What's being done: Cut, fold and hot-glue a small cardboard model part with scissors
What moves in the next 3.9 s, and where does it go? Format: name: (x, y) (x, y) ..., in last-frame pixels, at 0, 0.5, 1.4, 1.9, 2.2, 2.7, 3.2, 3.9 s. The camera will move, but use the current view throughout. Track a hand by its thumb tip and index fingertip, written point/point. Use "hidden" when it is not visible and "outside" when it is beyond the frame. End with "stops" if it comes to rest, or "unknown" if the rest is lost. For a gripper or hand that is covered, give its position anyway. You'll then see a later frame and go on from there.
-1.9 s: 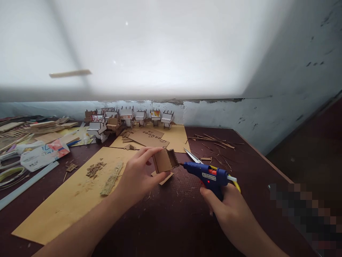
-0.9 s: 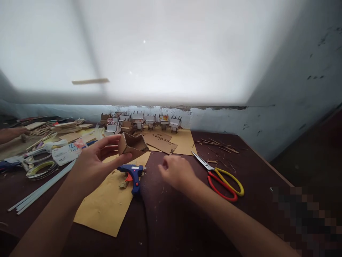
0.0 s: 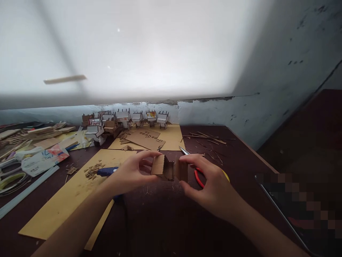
folded cardboard model body: (162, 168) (166, 174) (167, 174) (172, 170) (169, 178) (167, 180) stops
small cardboard panel: (182, 170) (180, 178) (179, 176) (182, 172) (179, 181) (178, 183) stops
left hand: (160, 178)/(162, 157) (165, 187)/(167, 163) (166, 187)/(167, 161) (163, 185)/(168, 158) (165, 179)/(170, 164) (171, 183)/(171, 164) (174, 182)/(171, 169) (174, 179)/(172, 168)
right hand: (185, 179)/(179, 161) (182, 186)/(174, 171) (182, 186)/(178, 163) (174, 188)/(174, 164) (175, 192)/(172, 168) (177, 191)/(173, 167) (171, 197)/(173, 169) (170, 197)/(171, 168)

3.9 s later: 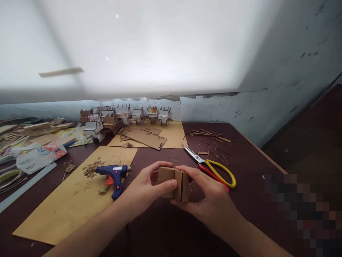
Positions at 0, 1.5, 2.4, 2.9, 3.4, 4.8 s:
folded cardboard model body: (171, 183) (169, 171) (173, 180) (178, 179) (181, 178) (177, 176)
left hand: (179, 181)/(175, 168) (171, 181)/(173, 165) (172, 188)/(177, 163) (171, 200)/(178, 159) (171, 206)/(178, 158) (172, 185)/(172, 158)
right hand: (174, 199)/(175, 168) (191, 172)/(190, 175) (184, 190)/(177, 172) (193, 184)/(184, 176) (193, 180)/(187, 174) (178, 188)/(180, 170)

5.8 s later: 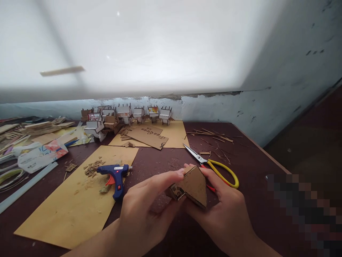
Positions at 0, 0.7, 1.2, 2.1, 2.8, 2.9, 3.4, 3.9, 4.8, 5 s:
folded cardboard model body: (190, 186) (181, 180) (175, 183) (177, 183) (175, 181) (175, 181) (177, 182) (175, 176) (181, 181) (182, 183)
left hand: (179, 197)/(183, 176) (171, 181)/(175, 170) (167, 177)/(170, 174) (166, 179)/(170, 174) (167, 175)/(170, 175) (169, 173)/(170, 177) (177, 180)/(176, 180) (177, 172)/(180, 172) (186, 189)/(183, 178) (186, 197)/(185, 178)
right hand: (185, 193)/(188, 171) (182, 194)/(188, 163) (178, 205)/(183, 166) (177, 203)/(181, 168) (178, 199)/(180, 168) (179, 193)/(178, 170) (183, 180)/(178, 168) (188, 173)/(180, 165) (184, 190)/(177, 166) (186, 196)/(176, 168)

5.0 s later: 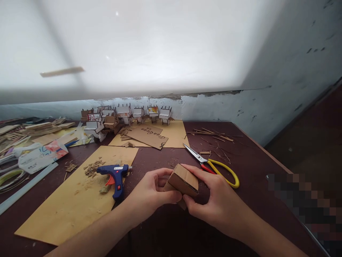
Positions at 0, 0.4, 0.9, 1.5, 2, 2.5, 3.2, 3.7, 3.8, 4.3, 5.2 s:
folded cardboard model body: (182, 183) (185, 186) (178, 177) (177, 176) (179, 178) (183, 188) (176, 178) (166, 169) (166, 170) (160, 163) (163, 170)
red and yellow scissors: (208, 163) (208, 163) (208, 163) (208, 163) (208, 163) (208, 163) (208, 163) (208, 163) (208, 163) (207, 158) (212, 157)
left hand: (186, 197)/(185, 178) (181, 194)/(179, 164) (185, 191)/(171, 164) (185, 190)/(171, 164) (175, 187)/(175, 163) (182, 191)/(182, 176) (178, 180)/(170, 169) (174, 184)/(167, 153) (175, 184)/(169, 155) (162, 163)/(168, 163) (165, 165)/(172, 166)
right hand: (186, 195)/(176, 167) (188, 199)/(176, 170) (179, 191)/(175, 168) (177, 193)/(174, 171) (185, 184)/(179, 162) (182, 189)/(180, 182) (201, 162)/(194, 159) (211, 172)/(209, 163) (212, 172)/(210, 164) (212, 165)/(211, 158) (200, 159)/(206, 168)

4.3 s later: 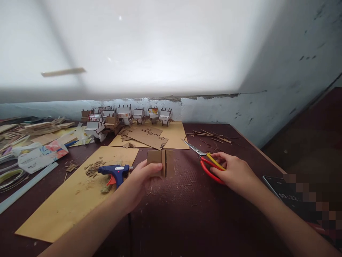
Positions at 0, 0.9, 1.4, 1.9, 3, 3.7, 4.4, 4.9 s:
folded cardboard model body: (161, 163) (165, 170) (167, 173) (165, 169) (161, 172) (158, 165) (149, 157) (149, 157)
red and yellow scissors: (206, 158) (211, 157) (212, 161) (205, 168) (201, 171) (199, 176) (187, 187) (186, 190)
left hand: (163, 163)/(169, 163) (167, 165)/(173, 166) (171, 169)/(175, 161) (169, 166)/(170, 163) (168, 166)/(168, 162) (171, 171)/(162, 155) (159, 164)/(148, 146) (156, 164)/(146, 145)
right hand: (211, 166)/(210, 159) (200, 159)/(206, 168) (198, 163)/(212, 171) (192, 172)/(215, 179) (189, 175)/(211, 183) (186, 178)/(209, 186) (180, 192)/(195, 199) (179, 194)/(195, 204)

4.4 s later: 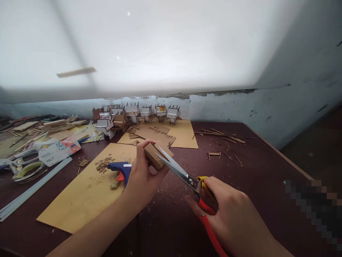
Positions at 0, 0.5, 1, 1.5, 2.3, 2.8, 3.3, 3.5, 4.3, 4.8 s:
folded cardboard model body: (157, 156) (157, 156) (156, 155) (157, 155) (175, 170) (173, 176) (173, 192) stops
red and yellow scissors: (198, 190) (197, 193) (199, 193) (202, 190) (214, 160) (213, 160) (212, 163) (209, 167) (206, 171) (212, 162)
left hand: (167, 164)/(156, 145) (165, 164)/(155, 144) (164, 164)/(154, 144) (168, 162)/(156, 145) (176, 186)/(176, 153) (166, 188)/(177, 155) (178, 171)/(176, 172) (173, 161)/(174, 161) (173, 161)/(170, 169) (163, 150)/(158, 159)
right hand: (190, 194)/(206, 202) (188, 196)/(206, 207) (191, 197)/(209, 211) (190, 191)/(214, 207) (206, 167)/(220, 165) (207, 168)/(221, 164) (217, 171)/(221, 165) (217, 175)/(217, 167) (217, 176)/(213, 168) (218, 171)/(221, 163)

